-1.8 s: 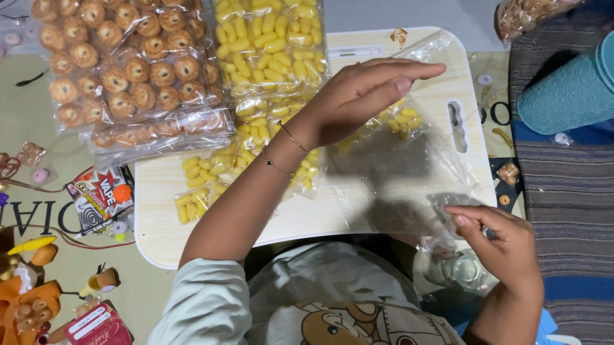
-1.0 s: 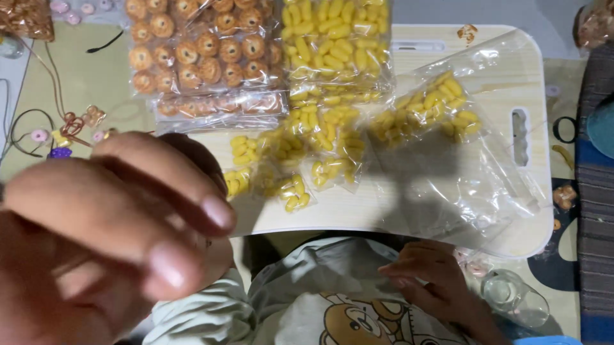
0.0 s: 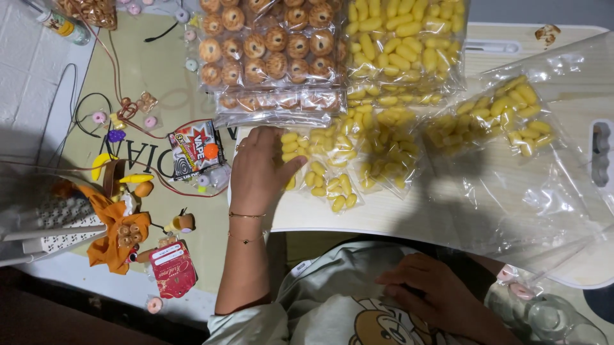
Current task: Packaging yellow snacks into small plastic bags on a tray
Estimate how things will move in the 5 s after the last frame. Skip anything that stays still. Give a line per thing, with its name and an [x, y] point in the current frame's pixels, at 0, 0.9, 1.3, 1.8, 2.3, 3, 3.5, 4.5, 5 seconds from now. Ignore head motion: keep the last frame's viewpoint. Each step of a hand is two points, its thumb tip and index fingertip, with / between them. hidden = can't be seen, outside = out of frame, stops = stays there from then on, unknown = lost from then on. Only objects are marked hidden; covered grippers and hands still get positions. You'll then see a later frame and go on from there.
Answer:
small packet of yellow snacks: [292, 147] [460, 230] [476, 234] [485, 237] [505, 248] [586, 244] [548, 214] [532, 151] hidden
large clear plastic bag: [523, 153] [523, 153] [523, 153] [523, 153] [523, 153] [516, 153] [515, 153] [512, 156] [509, 155]
left hand: [303, 158]/[282, 137] [449, 245]/[442, 222] [455, 235]/[452, 231] [467, 235]/[467, 222] [496, 241]/[502, 232] [561, 217]/[575, 168] [527, 137]/[541, 105] [531, 130]/[539, 108] [525, 135]/[541, 105]
right hand: [390, 289]/[377, 280] [458, 242]/[458, 222] [466, 239]/[465, 218] [480, 247]/[483, 216] [506, 250]/[502, 240] outside [546, 239]/[560, 217] [537, 184]/[552, 167] [522, 185]/[526, 152]

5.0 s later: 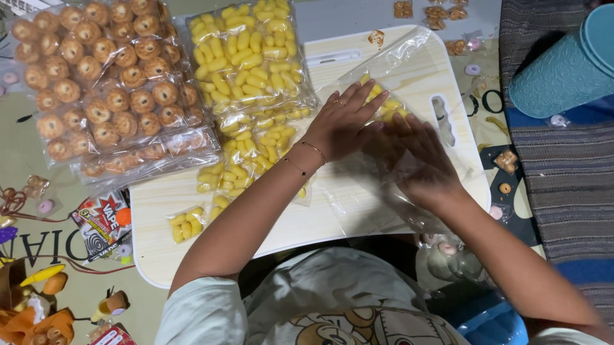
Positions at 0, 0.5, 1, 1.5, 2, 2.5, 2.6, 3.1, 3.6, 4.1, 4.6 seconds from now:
left hand: [380, 124]/[385, 96] [384, 121]/[394, 98] [386, 122]/[399, 97] [386, 120]/[400, 100] [385, 122]/[402, 104] [384, 123]/[404, 103] [385, 124]/[404, 99] [384, 128]/[404, 105] [398, 109]/[410, 85] [329, 152]/[322, 151] [169, 217]/[168, 204]
right hand: [398, 164]/[391, 136] [401, 151]/[389, 142] [404, 145]/[396, 130] [396, 162]/[396, 146] [399, 155]/[398, 144] [389, 166]/[386, 134] [387, 167]/[385, 133] [396, 185]/[397, 150] [480, 213]/[478, 198] [522, 202]/[518, 195] [370, 220]/[361, 213]

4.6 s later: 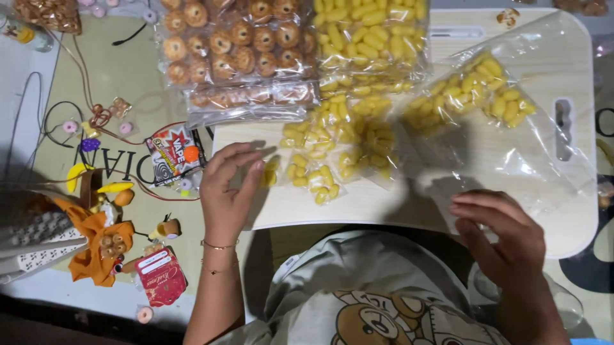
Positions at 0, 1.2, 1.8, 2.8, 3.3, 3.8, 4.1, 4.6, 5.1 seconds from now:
small packet of yellow snacks: hidden hidden [343, 146] [397, 177] [446, 228] [451, 236] [505, 243] outside [586, 236]
left hand: [258, 164]/[259, 152] [313, 189]/[292, 144] [314, 183]/[293, 142] [395, 191]/[392, 171] [445, 235]/[446, 220] [438, 242]/[434, 223] [462, 241]/[481, 222] [526, 220]/[539, 211] [530, 220]/[560, 166]
right hand: [462, 218]/[455, 208] [360, 189]/[358, 163] [327, 146]/[339, 142] [410, 191]/[420, 179] [449, 240]/[447, 218] [464, 254]/[463, 224] [519, 257]/[521, 238] outside [608, 235]/outside

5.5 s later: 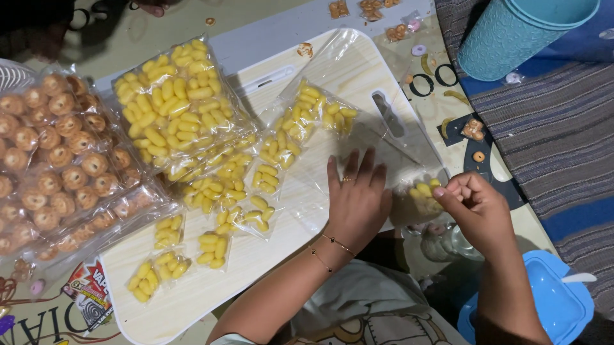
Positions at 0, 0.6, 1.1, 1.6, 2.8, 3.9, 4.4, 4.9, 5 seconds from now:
small packet of yellow snacks: [425, 194] [393, 171] [383, 168] [353, 177] [317, 162] [305, 163] [315, 157] [323, 152] [321, 153]
left hand: [385, 191]/[382, 167] [388, 178]/[389, 164] [327, 144]/[331, 117] [326, 139]/[330, 117] [324, 136]/[329, 114] [324, 133]/[335, 116] stops
right hand: [438, 191]/[447, 195] [400, 188]/[400, 169] [393, 194]/[387, 167] [376, 200]/[362, 176] [336, 184]/[336, 176] [329, 183]/[319, 163] [337, 179]/[329, 147] [340, 177]/[325, 156] [339, 178]/[324, 156]

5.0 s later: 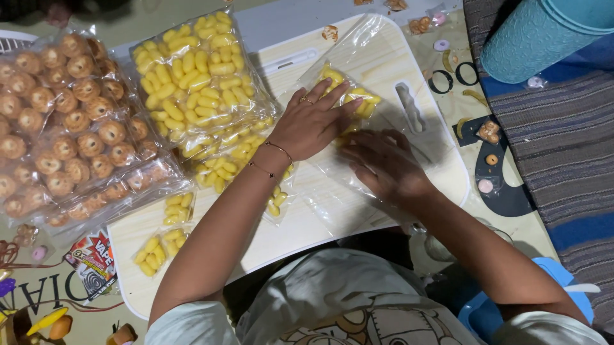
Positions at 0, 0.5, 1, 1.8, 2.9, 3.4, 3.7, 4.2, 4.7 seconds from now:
small packet of yellow snacks: [343, 139] [335, 138] [326, 137] stops
small packet of yellow snacks: [217, 222] [217, 222] [217, 222] [217, 222] [258, 232] [269, 235] [269, 235] [270, 230] [289, 239]
large clear plastic bag: [360, 129] [356, 129] [341, 141] stops
left hand: [345, 121]/[358, 105] [351, 123]/[357, 101] [235, 264]/[235, 242] [222, 235]/[196, 212] [243, 244]/[236, 220] [249, 247]/[244, 227] [251, 249]/[247, 228] [254, 247]/[249, 226] [276, 246]/[273, 224]
right hand: [355, 168]/[342, 144] [404, 199]/[388, 180] [418, 201]/[405, 210] [273, 222]/[263, 213] [272, 241]/[267, 210] [276, 243]/[269, 223] [276, 239]/[270, 224] [279, 231]/[270, 216] [314, 236]/[301, 232]

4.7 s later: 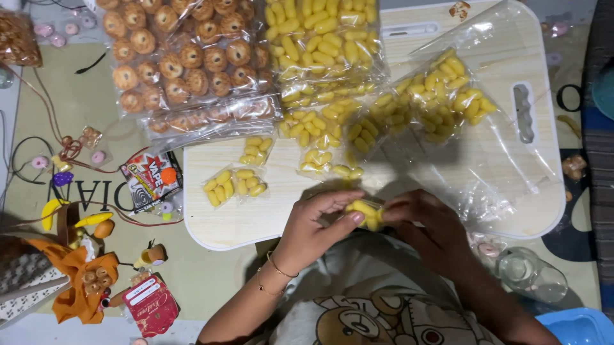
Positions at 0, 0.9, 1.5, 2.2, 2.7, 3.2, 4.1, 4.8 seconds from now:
small packet of yellow snacks: [366, 213] [525, 203] [507, 199] [468, 184] [476, 176] [455, 149] [444, 142] [436, 141]
large clear plastic bag: [460, 129] [472, 122] [473, 121] [465, 125] [470, 125] [465, 128] stops
left hand: [363, 215]/[363, 193] [490, 190]/[495, 159] [499, 188]/[511, 155] [452, 141]/[454, 99] [439, 124]/[453, 92] [437, 118]/[446, 94] stops
right hand: [397, 217]/[387, 209] [558, 213]/[554, 201] [489, 227]/[496, 202] [462, 216]/[471, 180] [462, 201]/[471, 175] [452, 173]/[463, 140] [438, 162]/[438, 134] [432, 156]/[445, 140]

